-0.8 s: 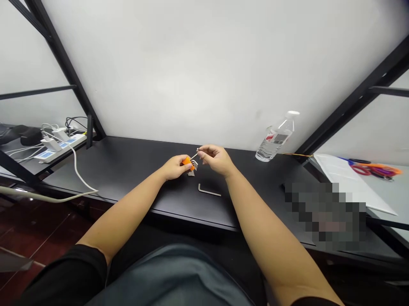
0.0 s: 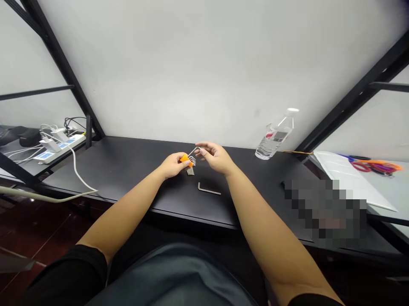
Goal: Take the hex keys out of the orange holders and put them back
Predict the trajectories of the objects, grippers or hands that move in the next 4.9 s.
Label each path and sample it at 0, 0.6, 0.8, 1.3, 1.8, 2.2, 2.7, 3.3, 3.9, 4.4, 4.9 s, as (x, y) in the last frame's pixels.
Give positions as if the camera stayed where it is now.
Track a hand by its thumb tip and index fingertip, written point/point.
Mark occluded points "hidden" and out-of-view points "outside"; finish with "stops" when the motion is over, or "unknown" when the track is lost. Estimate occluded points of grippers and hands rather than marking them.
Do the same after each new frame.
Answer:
orange hex key holder: (186, 160) (186, 160) (186, 159) (187, 160) (187, 160) (189, 165) (188, 162) (195, 169) (210, 176) (214, 178) (214, 179)
large silver hex key: (208, 190) (208, 190) (208, 190) (197, 186) (207, 154) (197, 151) (193, 155) hidden hidden hidden hidden
left hand: (191, 162)/(189, 163) (190, 163)/(190, 164) (191, 163)/(190, 163) (190, 163)/(188, 164) (191, 163)/(190, 164) (195, 167)/(194, 168) (192, 164)/(192, 165) (198, 167)/(199, 166) (210, 168)/(209, 170) (214, 172)/(212, 171) (216, 174)/(214, 172)
right hand: (199, 150)/(196, 146) (195, 155)/(193, 155) (194, 161)/(194, 162) (201, 188)/(201, 186) (208, 149)/(208, 148) (201, 147)/(201, 145) (195, 153)/(193, 156) (196, 165)/(201, 171) (208, 172)/(218, 176) (216, 177)/(227, 175) (215, 177)/(228, 176)

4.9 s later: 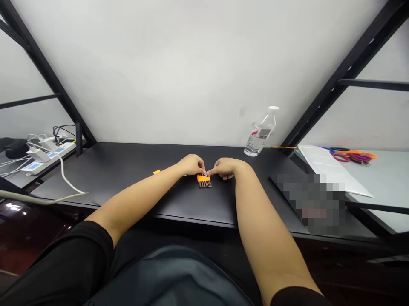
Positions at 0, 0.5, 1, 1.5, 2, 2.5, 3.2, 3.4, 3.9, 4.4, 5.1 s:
orange hex key holder: (157, 172) (157, 172) (158, 173) (170, 162) (173, 158) (175, 158) (173, 156) (171, 156) (172, 156) (172, 157) (174, 158)
thin silver hex key: hidden hidden hidden hidden hidden hidden hidden hidden (181, 183) (186, 151) (181, 155)
left hand: (206, 173)/(204, 172) (172, 153)/(169, 154) (158, 177)/(159, 169) (173, 165)/(175, 160) (177, 160)/(179, 157) (179, 161)/(181, 158) (178, 158)/(178, 156) (177, 158)/(177, 156) (179, 158)/(179, 158) (180, 159)/(179, 159) (181, 162)/(182, 160)
right hand: (205, 176)/(218, 175) (195, 159)/(202, 163) (181, 177)/(184, 174) (187, 195)/(187, 189) (186, 153)/(188, 154) (183, 153)/(185, 153) (182, 156)/(184, 157) (182, 162)/(185, 163) (185, 194)/(186, 187) (187, 153)/(187, 153) (183, 153)/(185, 152)

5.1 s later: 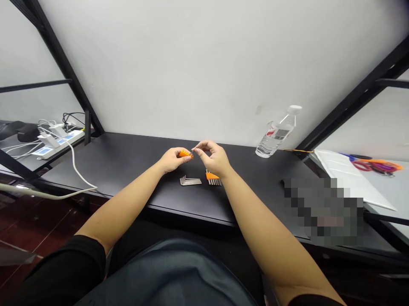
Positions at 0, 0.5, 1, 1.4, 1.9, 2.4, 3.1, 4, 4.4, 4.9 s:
small silver hex key: hidden hidden hidden hidden hidden hidden hidden hidden (186, 180) (196, 153)
left hand: (192, 158)/(192, 156) (193, 158)/(192, 157) (193, 163)/(191, 162) (193, 163)/(192, 163) (191, 158)/(189, 160) (186, 148)/(185, 151) (190, 153)/(189, 156) (187, 154)/(187, 156) (189, 156)/(189, 157) (191, 155)/(190, 154)
right hand: (196, 149)/(197, 148) (197, 150)/(196, 149) (199, 154)/(195, 155) (199, 157)/(191, 158) (193, 158)/(185, 148) (191, 159)/(189, 139) (194, 156)/(187, 152) (186, 178)/(194, 175) (187, 190)/(192, 185) (199, 149)/(202, 151)

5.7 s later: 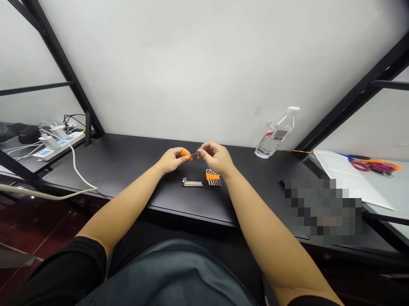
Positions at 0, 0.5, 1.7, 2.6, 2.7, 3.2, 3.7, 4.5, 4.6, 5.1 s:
short silver hex key: hidden hidden (190, 184) (195, 153) (194, 154) (192, 154) hidden hidden hidden hidden
medium silver hex key: hidden hidden hidden (195, 183) (195, 183) (195, 183) (190, 183) (197, 160) (197, 153) (194, 157)
right hand: (198, 150)/(201, 152) (195, 159)/(189, 153) (192, 192)/(197, 185) (196, 153)/(197, 151) (196, 153)/(196, 151) (197, 153)/(192, 154) (192, 187)/(196, 182) (199, 158)/(198, 158) (201, 151)/(201, 150) (195, 158)/(191, 158)

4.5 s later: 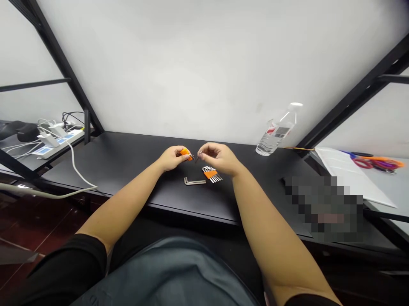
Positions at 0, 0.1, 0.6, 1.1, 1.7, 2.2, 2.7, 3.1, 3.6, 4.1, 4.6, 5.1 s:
long silver hex key: (195, 181) (195, 181) (195, 181) (195, 181) (188, 183) (196, 150) (195, 150) (194, 150) (190, 157) hidden hidden hidden
large silver hex key: (194, 184) (194, 184) (194, 184) (194, 184) (194, 184) (194, 184) (194, 184) (194, 184) (194, 184) (187, 185) (185, 153) (189, 149)
left hand: (191, 157)/(190, 156) (192, 157)/(191, 157) (193, 160)/(193, 160) (192, 158)/(191, 158) (190, 155)/(190, 156) (192, 156)/(190, 157) (194, 159)/(193, 160) (193, 159)/(192, 161) (193, 159)/(191, 161) (182, 150)/(184, 150) (184, 152)/(185, 150) (189, 156)/(189, 157)
right hand: (199, 155)/(199, 155) (202, 148)/(201, 147) (195, 155)/(191, 155) (193, 156)/(194, 158) (189, 188)/(193, 185) (202, 146)/(201, 146) (200, 146)/(198, 146) (198, 148)/(192, 144) (185, 166)/(184, 147) (193, 184)/(196, 183) (190, 153)/(189, 152) (199, 150)/(191, 148)

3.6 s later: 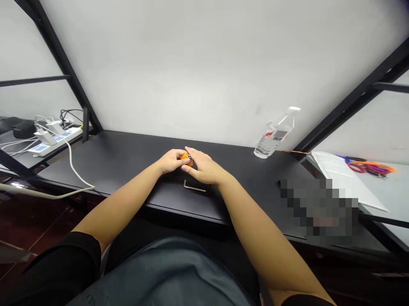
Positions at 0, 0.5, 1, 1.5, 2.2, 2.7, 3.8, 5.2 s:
orange hex key holder: (187, 158) (180, 149) (180, 149) (184, 154) (187, 157) (185, 156) (185, 167) (179, 172)
large silver hex key: (194, 188) (187, 186) (187, 154) (189, 150) (190, 152) (189, 153) hidden hidden
left hand: (193, 160)/(191, 161) (182, 151)/(183, 150) (184, 152)/(185, 150) (188, 157)/(188, 158) (190, 159)/(189, 161) (193, 158)/(192, 159) (188, 157)/(187, 160) (183, 165)/(180, 163)
right hand: (185, 166)/(185, 147) (192, 185)/(195, 183) (190, 154)/(190, 152) (199, 150)/(191, 148) (196, 152)/(187, 150) (187, 156)/(184, 146) (184, 159)/(196, 167) (183, 166)/(190, 157)

